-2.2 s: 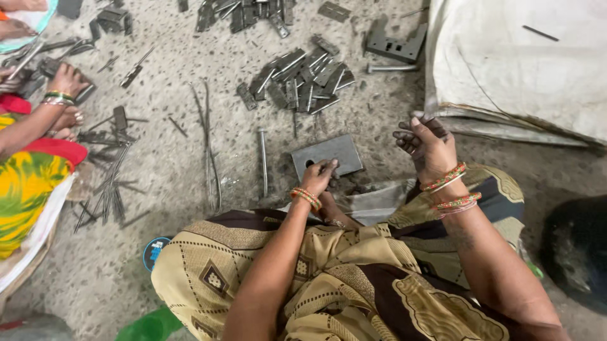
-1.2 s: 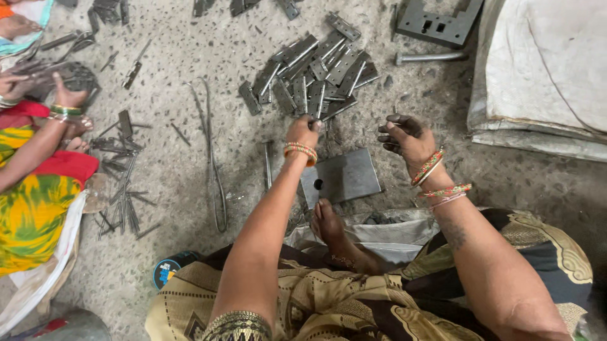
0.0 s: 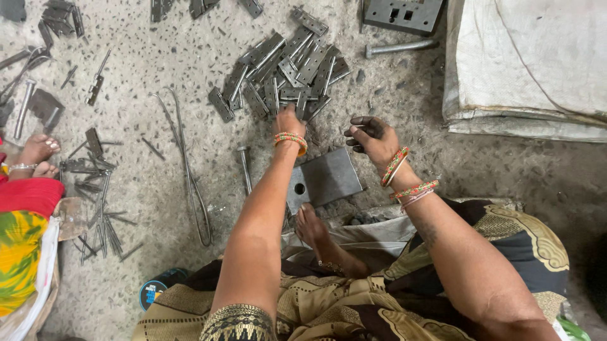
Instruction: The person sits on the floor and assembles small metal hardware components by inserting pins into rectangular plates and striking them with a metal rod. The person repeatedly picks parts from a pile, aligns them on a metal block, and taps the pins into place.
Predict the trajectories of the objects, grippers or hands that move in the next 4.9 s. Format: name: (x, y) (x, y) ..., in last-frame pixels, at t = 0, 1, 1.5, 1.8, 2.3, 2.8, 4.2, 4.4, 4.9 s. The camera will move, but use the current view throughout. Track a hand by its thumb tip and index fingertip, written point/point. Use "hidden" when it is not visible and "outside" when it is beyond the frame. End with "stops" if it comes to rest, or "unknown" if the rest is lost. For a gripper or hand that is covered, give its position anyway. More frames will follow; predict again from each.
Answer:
long steel bolt: (247, 172) (247, 172) (247, 172) (247, 172) (247, 172) (253, 173) (303, 153) (248, 148) (313, 162)
dark metal hinge with pin: (300, 105) (330, 157) (336, 148) (336, 147) (337, 151) (341, 157) (338, 156) stops
left hand: (304, 123)/(293, 110) (333, 167)/(325, 165) (329, 158)/(328, 154) (328, 157)/(327, 155) (330, 158)/(326, 154) (264, 183)/(253, 177) (300, 164)/(294, 164) (283, 160)/(284, 157) (309, 172)/(302, 174)
right hand: (354, 129)/(353, 123) (336, 150)/(345, 144) (336, 145)/(339, 135) (336, 146)/(337, 130) (339, 146)/(341, 130) (343, 162)/(344, 144) (350, 161)/(352, 155) (349, 163)/(354, 156) (345, 166)/(353, 146)

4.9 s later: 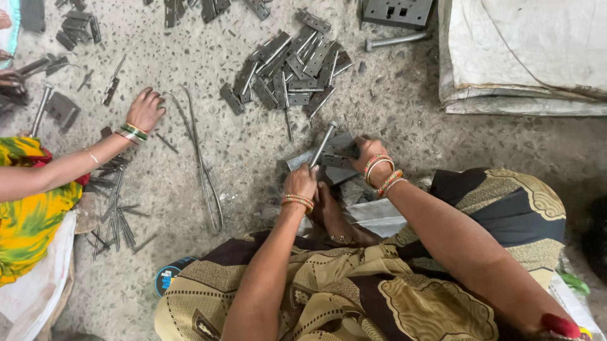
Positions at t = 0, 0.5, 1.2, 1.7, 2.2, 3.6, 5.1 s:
long steel bolt: (320, 152) (299, 123) (324, 143) (318, 152) (303, 151) (276, 161) (273, 171)
dark metal hinge with pin: (340, 152) (348, 147) (357, 144) (358, 144) (359, 140) (390, 122) (390, 122)
left hand: (314, 166)/(307, 170) (299, 153)/(294, 155) (314, 167)/(306, 169) (313, 168)/(306, 170) (297, 162)/(292, 166) (282, 170)/(276, 172) (328, 123)/(315, 121)
right hand: (349, 160)/(355, 141) (356, 155)/(373, 144) (368, 142)/(380, 139) (364, 147)/(379, 141) (367, 138)/(372, 135) (413, 97)/(411, 92) (362, 118)/(360, 112)

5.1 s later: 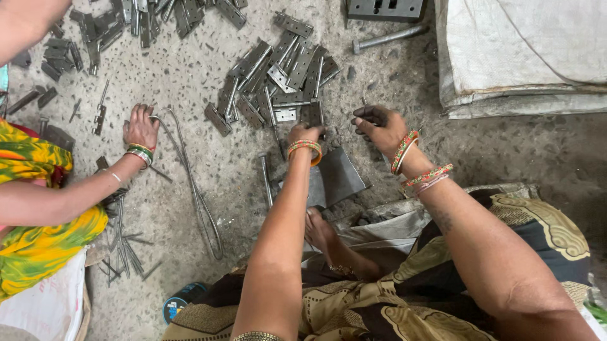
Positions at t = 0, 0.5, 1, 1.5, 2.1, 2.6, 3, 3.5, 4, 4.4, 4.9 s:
dark metal hinge with pin: (314, 116) (260, 119) (300, 145) (324, 162) (342, 149) (337, 149) (328, 155) (321, 149) (355, 144) (387, 136) (373, 147)
left hand: (325, 126)/(311, 125) (281, 139)/(275, 136) (305, 163)/(299, 159) (324, 178)/(316, 171) (339, 164)/(329, 162) (331, 162)/(335, 160) (322, 161)/(325, 163) (319, 166)/(325, 170) (350, 159)/(355, 164) (347, 165)/(349, 166) (332, 161)/(334, 162)
right hand: (359, 122)/(357, 115) (352, 126)/(350, 120) (347, 130)/(347, 125) (343, 140)/(347, 131) (344, 149)/(347, 128) (340, 144)/(337, 124) (359, 109)/(357, 108) (373, 98)/(371, 94) (357, 127)/(361, 117) (389, 123)/(389, 111) (389, 115)/(388, 105)

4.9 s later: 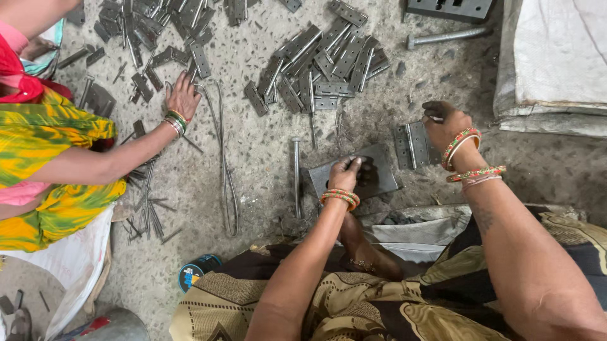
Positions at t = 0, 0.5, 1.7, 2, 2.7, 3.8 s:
dark metal hinge with pin: (325, 102) (325, 102) (320, 103) (329, 128) (360, 148) (375, 151)
left hand: (360, 158)/(362, 159) (317, 125)/(314, 123) (312, 111)/(309, 102) (328, 131)/(323, 116) (352, 145)/(347, 128) (374, 131)/(372, 128)
right hand: (428, 119)/(428, 109) (417, 118)/(417, 108) (403, 120)/(402, 112) (400, 114)/(398, 105) (364, 126)/(361, 125) (398, 119)/(392, 119)

